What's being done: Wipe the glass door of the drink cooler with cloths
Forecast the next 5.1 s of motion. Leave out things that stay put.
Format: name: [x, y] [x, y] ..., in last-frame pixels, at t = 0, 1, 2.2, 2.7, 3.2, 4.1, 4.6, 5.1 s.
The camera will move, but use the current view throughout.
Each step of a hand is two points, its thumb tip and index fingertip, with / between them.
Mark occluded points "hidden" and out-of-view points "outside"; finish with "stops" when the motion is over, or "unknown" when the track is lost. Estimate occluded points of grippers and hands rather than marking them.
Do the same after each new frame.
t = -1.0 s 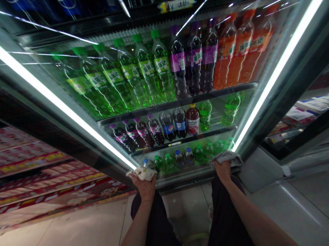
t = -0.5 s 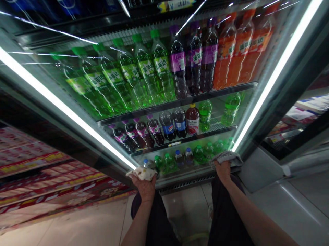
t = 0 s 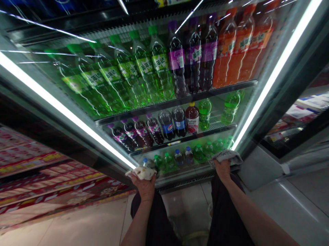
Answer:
gray textured cloth: [227, 158] [227, 158] [227, 158] [227, 158] [227, 157] [227, 157] [227, 157] [218, 156]

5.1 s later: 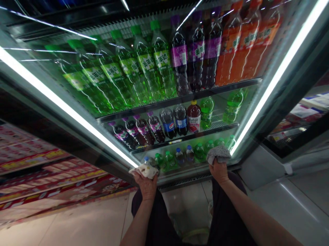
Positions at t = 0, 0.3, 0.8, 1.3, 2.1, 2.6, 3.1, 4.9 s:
gray textured cloth: [218, 154] [207, 156] [219, 118] [180, 133] [191, 164] [226, 154] [232, 145] hidden
right hand: [209, 164]/[209, 160] [208, 165]/[203, 160] [205, 132]/[207, 122] [176, 146]/[173, 140] [198, 170]/[196, 173] [217, 163]/[219, 163] [218, 151]/[220, 151] unknown

